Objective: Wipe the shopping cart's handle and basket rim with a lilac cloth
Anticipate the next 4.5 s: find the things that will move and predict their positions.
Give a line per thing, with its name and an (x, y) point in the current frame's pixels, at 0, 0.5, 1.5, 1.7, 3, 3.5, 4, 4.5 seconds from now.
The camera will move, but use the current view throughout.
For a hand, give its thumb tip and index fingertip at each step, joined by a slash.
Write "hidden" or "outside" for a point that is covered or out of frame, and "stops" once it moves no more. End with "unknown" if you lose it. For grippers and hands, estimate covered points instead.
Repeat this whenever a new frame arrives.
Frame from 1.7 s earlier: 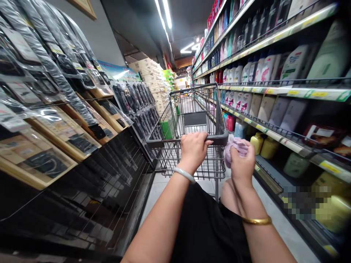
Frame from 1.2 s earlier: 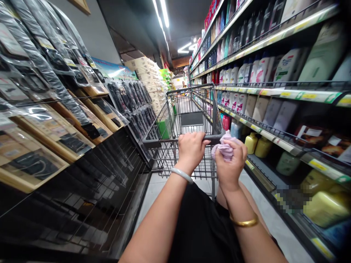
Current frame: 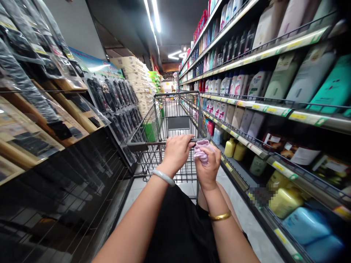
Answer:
lilac cloth: (202, 151) (188, 154) (195, 154) (199, 152) (208, 143) (204, 146) (204, 142) (197, 148)
gray wire shopping cart: (173, 135) (175, 134) (176, 135) (177, 135) (184, 133) (186, 133) stops
left hand: (191, 143)/(192, 137) (175, 141)/(168, 148) (164, 139)/(162, 141) (160, 141)/(157, 147) (180, 140)/(177, 143) (180, 138)/(178, 142) (185, 140)/(182, 146) (187, 142)/(184, 147)
right hand: (197, 154)/(199, 149) (189, 157)/(187, 150) (194, 155)/(193, 150) (195, 153)/(195, 148) (202, 144)/(205, 139) (199, 148)/(205, 141) (197, 146)/(207, 136) (195, 151)/(200, 143)

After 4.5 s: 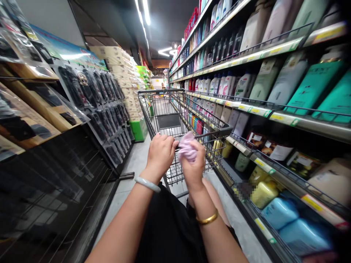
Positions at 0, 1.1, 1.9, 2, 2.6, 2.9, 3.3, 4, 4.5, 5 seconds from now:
lilac cloth: (187, 148) (190, 151) (200, 150) (202, 151) (193, 151) (199, 152) (186, 158) (202, 153) (192, 154) (186, 154)
left hand: (177, 141)/(174, 147) (175, 141)/(172, 146) (173, 141)/(171, 146) (174, 141)/(171, 146) (172, 142)/(170, 146) stops
right hand: (185, 151)/(191, 143) (187, 154)/(189, 147) (196, 151)/(199, 147) (197, 151)/(201, 146) (190, 154)/(192, 148) (197, 153)/(200, 148) (185, 158)/(185, 152) (198, 152)/(202, 147) (191, 154)/(193, 148) (185, 155)/(187, 149)

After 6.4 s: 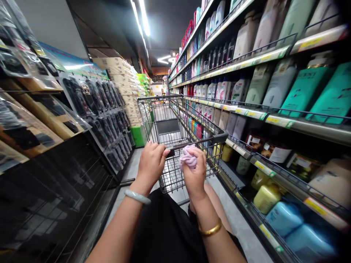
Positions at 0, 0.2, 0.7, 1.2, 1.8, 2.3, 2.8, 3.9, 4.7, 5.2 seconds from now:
lilac cloth: (188, 157) (191, 154) (197, 153) (189, 146) (180, 146) (184, 156) (182, 159) (187, 148) (178, 144) (202, 163)
gray wire shopping cart: (177, 139) (178, 138) (176, 139) (169, 140) (165, 141) (167, 141) (167, 146) (166, 148) (165, 147) (167, 149)
left hand: (168, 149)/(167, 152) (167, 149)/(166, 152) (170, 151)/(169, 154) (169, 151)/(168, 155) (171, 157)/(168, 156) (171, 158)/(168, 156) (172, 163)/(167, 161) (154, 157)/(157, 162) (161, 152)/(160, 162) (166, 158)/(161, 162)
right hand: (186, 158)/(188, 152) (188, 156)/(192, 150) (191, 154)/(196, 149) (189, 147)/(186, 141) (173, 147)/(172, 145) (177, 153)/(176, 148) (171, 161)/(173, 156) (177, 153)/(176, 149) (178, 149)/(180, 145) (197, 165)/(199, 158)

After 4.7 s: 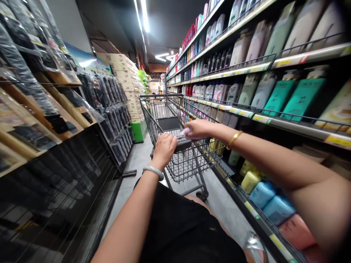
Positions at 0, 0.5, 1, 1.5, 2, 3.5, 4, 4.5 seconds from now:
lilac cloth: (188, 132) (206, 146) (194, 152) (185, 154) (194, 153) (203, 159) (208, 158) (192, 169)
left hand: (176, 137)/(174, 145) (180, 141)/(175, 145) (179, 150)/(176, 145) (183, 148)/(178, 145) (182, 143)/(177, 147) (181, 141)/(175, 148) stops
right hand: (188, 136)/(189, 133) (202, 148)/(203, 143) (191, 157)/(192, 151) (187, 157)/(186, 152) (194, 155)/(195, 147) (201, 161)/(200, 157) (205, 160)/(205, 156) (190, 171)/(188, 167)

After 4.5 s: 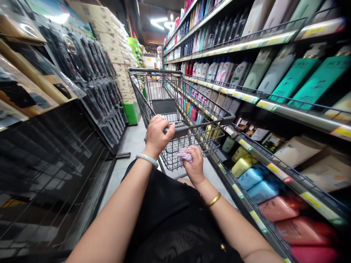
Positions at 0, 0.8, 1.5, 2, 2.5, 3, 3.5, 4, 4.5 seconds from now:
lilac cloth: (185, 156) (194, 154) (202, 149) (187, 122) (180, 109) (189, 105) (189, 109) (177, 113) (195, 110)
gray wire shopping cart: (177, 118) (176, 118) (177, 118) (173, 116) (173, 112) (176, 110) (179, 112) (173, 113) (169, 116)
left hand: (173, 125)/(166, 133) (173, 125)/(166, 133) (169, 125)/(163, 133) (166, 124)/(162, 132) (163, 114)/(161, 125) (172, 110)/(172, 121) (178, 109)/(179, 117) (161, 99)/(160, 110) (171, 102)/(169, 110)
right hand: (183, 158)/(181, 154) (195, 156)/(193, 152) (200, 149)/(200, 147) (185, 121)/(186, 118) (178, 109)/(178, 106) (187, 104)/(187, 102) (187, 110)/(186, 106) (178, 114)/(179, 113) (192, 112)/(193, 110)

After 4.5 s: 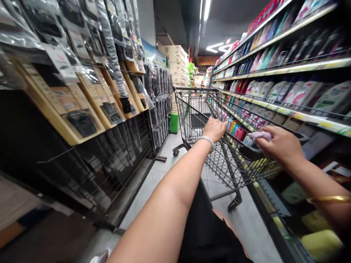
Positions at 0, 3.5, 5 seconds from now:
lilac cloth: (260, 136) (273, 161) hidden
left hand: (228, 122)/(222, 129) (248, 136)/(233, 138) (248, 137)/(234, 139)
right hand: (256, 138)/(257, 135) (257, 152)/(257, 153) unknown

